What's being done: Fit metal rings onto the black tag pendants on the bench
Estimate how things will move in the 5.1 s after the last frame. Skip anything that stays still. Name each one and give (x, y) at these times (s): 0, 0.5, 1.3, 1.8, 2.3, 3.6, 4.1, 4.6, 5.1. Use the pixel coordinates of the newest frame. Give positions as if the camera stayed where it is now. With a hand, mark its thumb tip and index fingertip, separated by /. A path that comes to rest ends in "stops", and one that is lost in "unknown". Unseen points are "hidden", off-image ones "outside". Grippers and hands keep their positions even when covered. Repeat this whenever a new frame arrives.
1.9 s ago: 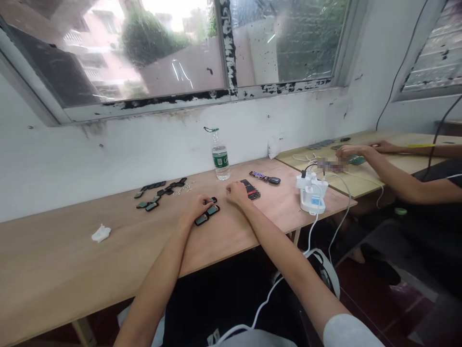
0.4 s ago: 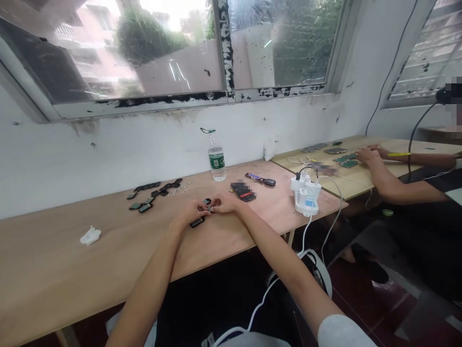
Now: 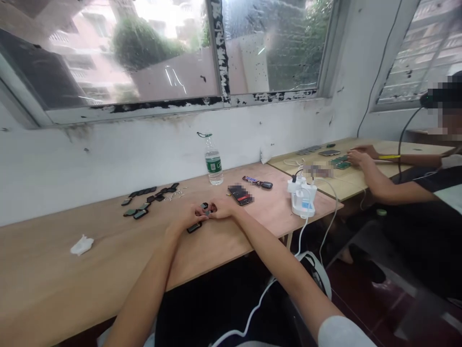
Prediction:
left hand: (212, 217)/(207, 220) (211, 216)/(206, 219) (208, 211)/(203, 213) (196, 215)/(194, 216) (193, 223)/(193, 220) (209, 216)/(207, 216) (208, 217)/(205, 217) (211, 214)/(210, 210) (209, 213)/(209, 210)
right hand: (211, 218)/(211, 212) (210, 209)/(210, 207) (232, 183)/(229, 183) (225, 194)/(218, 194) (216, 202)/(208, 204) (211, 214)/(212, 209) (221, 203)/(218, 201) (233, 185)/(230, 184) (223, 190)/(220, 190)

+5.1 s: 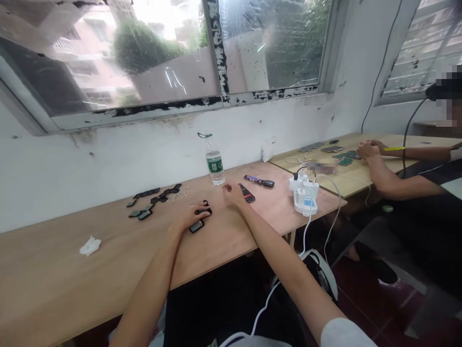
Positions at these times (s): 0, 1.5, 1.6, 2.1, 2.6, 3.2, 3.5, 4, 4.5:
left hand: (211, 212)/(211, 209) (194, 203)/(191, 204) (199, 205)/(197, 204) (206, 211)/(204, 210) (208, 212)/(206, 211) (209, 217)/(206, 215) (207, 214)/(204, 212) (205, 212)/(202, 214) (204, 230)/(194, 226)
right hand: (225, 189)/(221, 189) (214, 199)/(211, 199) (212, 202)/(208, 200) (208, 211)/(208, 206) (208, 209)/(210, 205) (219, 195)/(219, 195) (221, 200)/(219, 199) (226, 194)/(221, 192) (225, 190)/(221, 190)

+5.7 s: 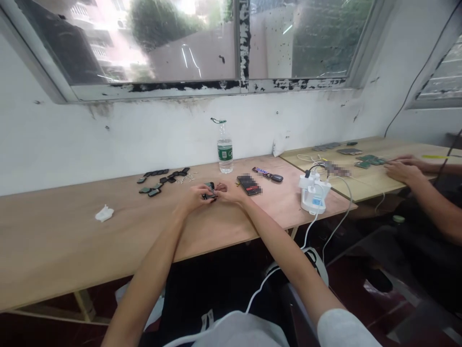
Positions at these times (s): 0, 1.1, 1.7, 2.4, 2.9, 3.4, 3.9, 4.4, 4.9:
black tag pendant: hidden hidden hidden (194, 199) (195, 193) (208, 195) (208, 197) (208, 196) (195, 192)
left hand: (213, 198)/(211, 197) (214, 206)/(212, 202) (209, 200)/(206, 197) (196, 202)/(191, 199) (197, 196)/(196, 195) (210, 198)/(209, 197) (211, 198)/(210, 198) (211, 198)/(210, 197) (201, 192)/(197, 193)
right hand: (211, 194)/(215, 190) (225, 183)/(223, 184) (241, 176)/(238, 175) (233, 182)/(231, 181) (224, 187)/(222, 187) (214, 198)/(213, 192) (214, 195)/(215, 192) (212, 195)/(211, 195) (226, 188)/(224, 187)

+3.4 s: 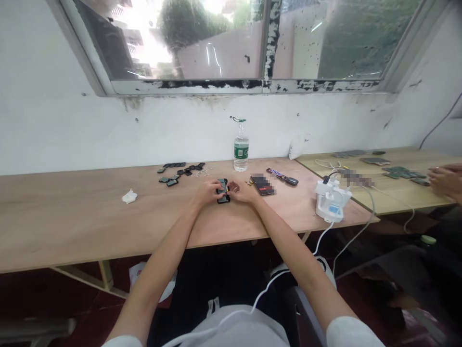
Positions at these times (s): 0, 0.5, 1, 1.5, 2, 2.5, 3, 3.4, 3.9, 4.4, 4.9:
black tag pendant: (222, 189) (223, 191) (222, 190) (210, 185) (212, 191) (212, 193) (212, 193) hidden hidden hidden hidden
left hand: (224, 192)/(223, 192) (225, 192)/(223, 192) (225, 193)/(223, 191) (215, 186)/(212, 186) (214, 192)/(210, 191) (211, 182)/(208, 186) (220, 188)/(216, 190) (228, 205)/(225, 202) stops
right hand: (227, 193)/(228, 187) (228, 190)/(229, 187) (226, 189)/(225, 189) (240, 184)/(238, 184) (253, 171)/(250, 172) (249, 173)/(246, 174) (247, 188)/(241, 185) (246, 189)/(240, 186) (244, 190)/(238, 188) (240, 192)/(237, 192) (237, 192)/(234, 192)

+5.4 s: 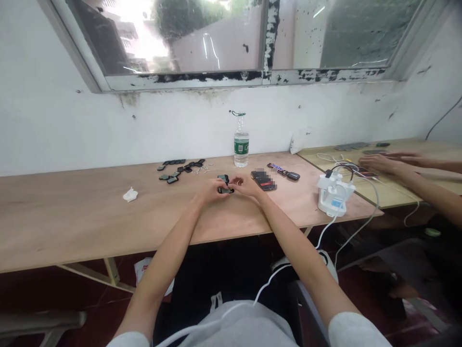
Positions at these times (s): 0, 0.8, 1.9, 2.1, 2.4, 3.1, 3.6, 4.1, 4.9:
black tag pendant: (225, 190) (223, 187) (225, 203) stops
black tag pendant: hidden hidden hidden hidden hidden hidden (210, 189) (216, 186) (222, 184)
left hand: (228, 194)/(227, 191) (228, 191)/(223, 190) (228, 197)/(225, 195) (227, 197)/(225, 195) (228, 196)/(225, 195) (227, 199)/(224, 198) (214, 193)/(211, 190) (220, 189)/(218, 188) (224, 189)/(222, 189)
right hand: (228, 185)/(229, 185) (230, 180)/(228, 179) (244, 188)/(239, 184) (240, 189)/(235, 188) (229, 186)/(227, 185) (241, 174)/(237, 178) (246, 185)/(241, 182) (231, 180)/(230, 180) (225, 189)/(224, 185)

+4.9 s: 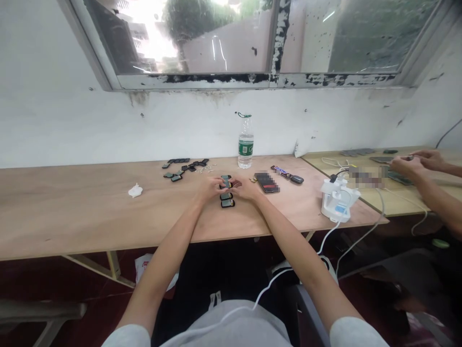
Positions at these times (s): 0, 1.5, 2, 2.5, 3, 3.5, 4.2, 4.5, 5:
black tag pendant: (225, 184) (213, 195) stops
right hand: (228, 189)/(227, 185) (252, 183)/(250, 182) (245, 189)/(240, 187) (241, 182)/(238, 180) (233, 183)/(232, 179) (244, 179)/(240, 172) (249, 184)/(246, 179) (247, 185)/(244, 184) (242, 183)/(239, 181)

